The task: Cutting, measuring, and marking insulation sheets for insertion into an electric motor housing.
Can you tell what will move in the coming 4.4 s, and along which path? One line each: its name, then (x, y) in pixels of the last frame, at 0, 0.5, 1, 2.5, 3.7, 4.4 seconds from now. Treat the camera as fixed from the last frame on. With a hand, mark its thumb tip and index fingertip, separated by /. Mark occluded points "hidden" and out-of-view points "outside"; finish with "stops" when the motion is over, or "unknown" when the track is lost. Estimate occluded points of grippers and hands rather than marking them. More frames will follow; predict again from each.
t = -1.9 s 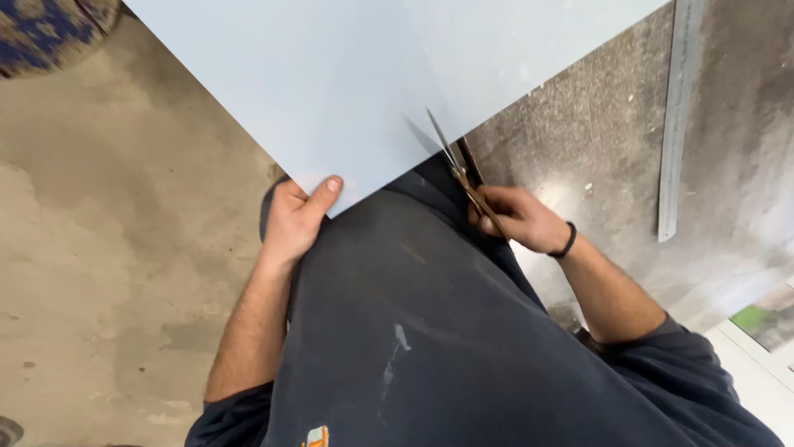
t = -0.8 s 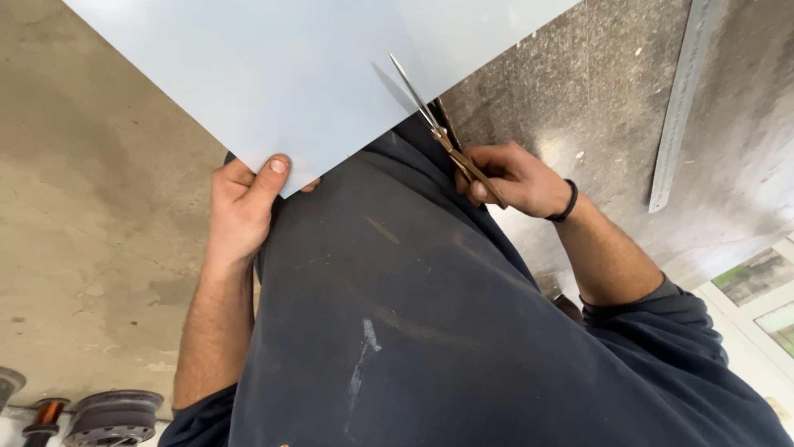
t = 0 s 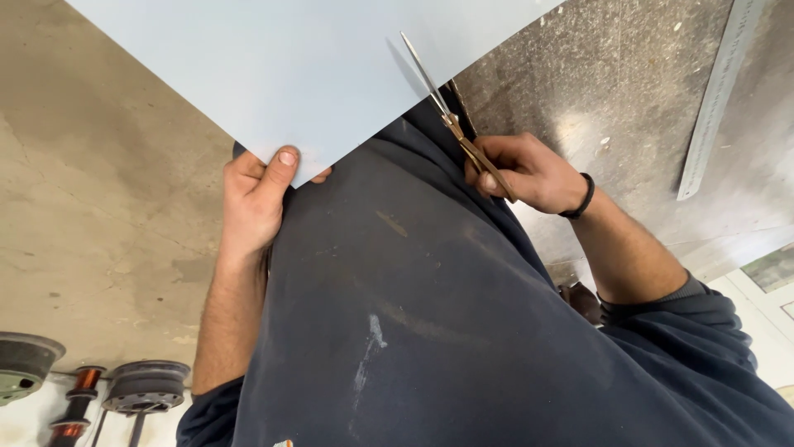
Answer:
brass-handled scissors: (454, 127) (450, 126) (453, 130) (444, 104) (421, 52) (394, 9)
pale blue insulation strip: (273, 68) (271, 57) (272, 69) (285, 74) (245, 14) outside
left hand: (291, 150)/(314, 155) (292, 145)/(314, 155) (291, 147)/(312, 153) (289, 159)/(311, 160) (281, 164)/(309, 174) (277, 167)/(308, 177)
right hand: (479, 184)/(474, 182) (476, 184)/(475, 185) (473, 190)/(471, 188) (459, 163)/(462, 161) (438, 121)/(447, 128) (423, 90)/(439, 100)

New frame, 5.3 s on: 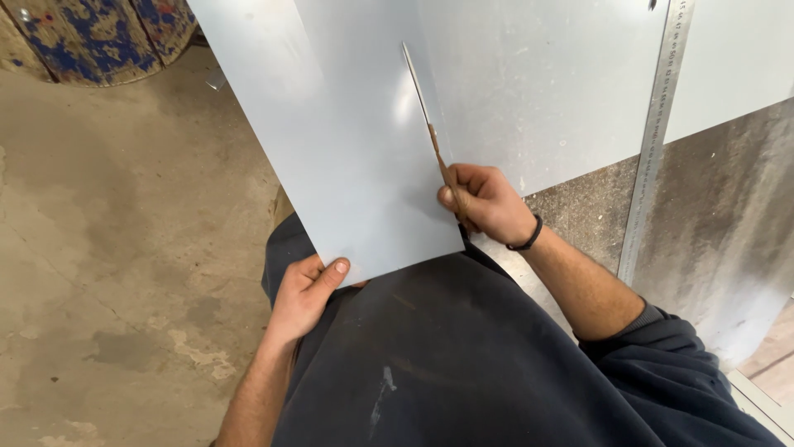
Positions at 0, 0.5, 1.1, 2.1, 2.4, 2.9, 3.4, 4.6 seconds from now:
brass-handled scissors: (435, 140) (428, 110) (417, 75) (397, 14) (394, 2) outside outside outside
pale blue insulation strip: (335, 137) (329, 123) (320, 106) (323, 100) (328, 96) (321, 84) (322, 74) (322, 67)
right hand: (442, 190)/(447, 199) (432, 162)/(441, 178) (420, 131)/(439, 153) (401, 66)/(420, 98) (397, 57)/(418, 89) (385, 22)/(406, 62) outside/(396, 31) outside

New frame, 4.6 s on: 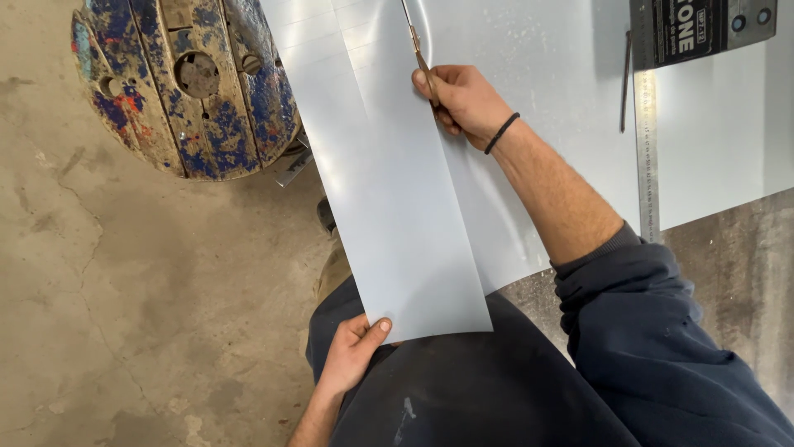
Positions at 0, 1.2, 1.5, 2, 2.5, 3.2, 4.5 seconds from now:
brass-handled scissors: (418, 52) (409, 17) (406, 9) outside outside outside outside
pale blue insulation strip: (385, 168) (384, 158) (382, 154) (380, 155) (376, 149) (383, 155) outside
left hand: (387, 320)/(401, 322) (388, 319)/(401, 320) (387, 320)/(401, 317) (388, 323)/(403, 317) (387, 324)/(399, 320) (390, 325)/(400, 318) outside
right hand: (412, 72)/(418, 99) (402, 32)/(423, 65) (397, 25)/(419, 58) (389, 2)/(419, 37) outside/(413, 9) outside/(415, 6) (397, 27)/(415, 43)

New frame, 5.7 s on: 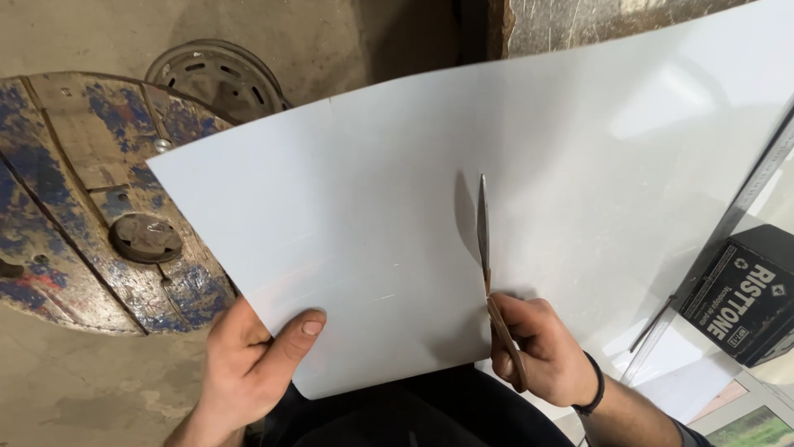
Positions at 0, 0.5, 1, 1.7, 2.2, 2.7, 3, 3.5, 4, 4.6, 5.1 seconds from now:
brass-handled scissors: (488, 283) (491, 283) (491, 282) (486, 277) (482, 276) (486, 255) (484, 250) (482, 232) (481, 213) (479, 200) (614, 401)
pale blue insulation strip: (347, 236) (347, 231) (345, 232) (341, 236) (340, 236) (349, 228) (350, 225) (350, 228) (352, 229) (355, 224) (281, 311)
left hand: (309, 321)/(306, 293) (309, 315)/(304, 291) (310, 316)/(305, 296) (307, 316)/(304, 295) (305, 316)/(305, 287) (308, 315)/(307, 290) (306, 313)/(309, 285) (305, 312)/(310, 282) (303, 311)/(311, 281) (302, 300)/(310, 274) (212, 358)/(225, 320)
right hand: (493, 342)/(486, 337) (498, 344)/(483, 331) (491, 353)/(483, 336) (484, 351)/(469, 329) (480, 350)/(483, 343) (485, 333)/(471, 313) (485, 330)/(492, 328) (479, 313)/(486, 315) (479, 291)/(489, 306) (479, 283)/(472, 289) (550, 378)/(618, 371)

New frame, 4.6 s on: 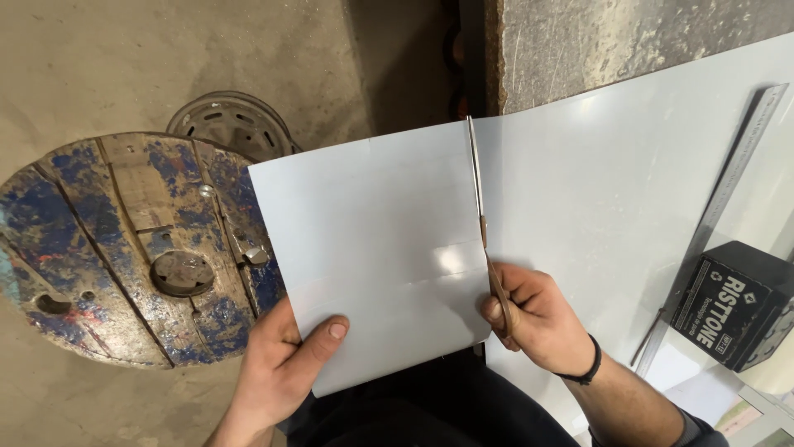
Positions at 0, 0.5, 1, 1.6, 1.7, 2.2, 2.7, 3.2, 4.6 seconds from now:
brass-handled scissors: (484, 231) (615, 406) (590, 343) (689, 357) (710, 444) outside outside outside outside
pale blue insulation strip: (378, 255) (312, 336) (289, 271) outside outside outside (639, 372) (494, 403) outside
large insulation sheet on a roll: (614, 217) (614, 217) (622, 274) (725, 362) outside outside outside outside hidden
left hand: (337, 322)/(341, 300) (253, 381)/(263, 345) (231, 364)/(225, 300) outside outside outside (744, 314)/(713, 263) (460, 391)/(454, 357) outside
right hand: (488, 301)/(482, 308) (556, 387)/(614, 377) (557, 361)/(602, 342) (638, 379)/(660, 330) outside/(653, 404) outside/(783, 438) outside outside outside

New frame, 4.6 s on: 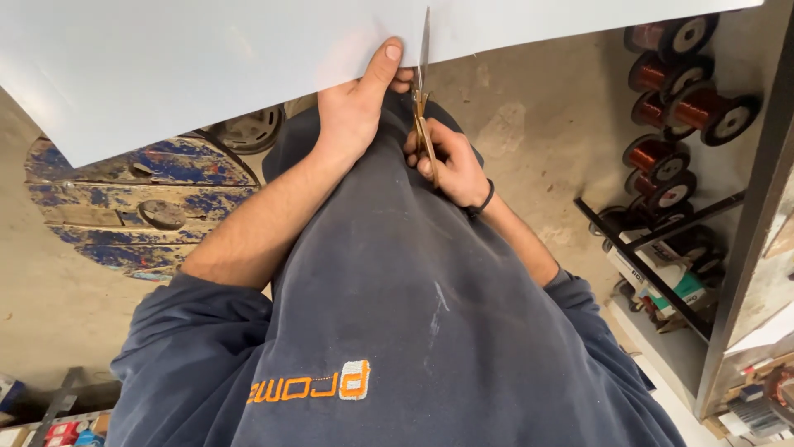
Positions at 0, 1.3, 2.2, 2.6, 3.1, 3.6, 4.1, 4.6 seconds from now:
brass-handled scissors: (421, 102) (415, 107) (421, 102) (426, 103) (437, 54) (434, 33) outside outside
pale blue insulation strip: (347, 43) (343, 55) (336, 54) (332, 44) (303, 27) (276, 19) (248, 6) outside
left hand: (392, 49)/(397, 44) (389, 64)/(396, 57) (403, 77)/(405, 79) (406, 78)/(408, 83) (410, 76)/(410, 85) (412, 68)/(414, 76) (420, 67)/(420, 72) (423, 61)/(424, 61)
right hand: (413, 164)/(413, 150) (409, 166)/(413, 158) (414, 153)/(418, 150) (417, 143)/(421, 144) (426, 113)/(428, 118) (426, 98)/(431, 108) (442, 75)/(431, 82) (441, 59)/(435, 71)

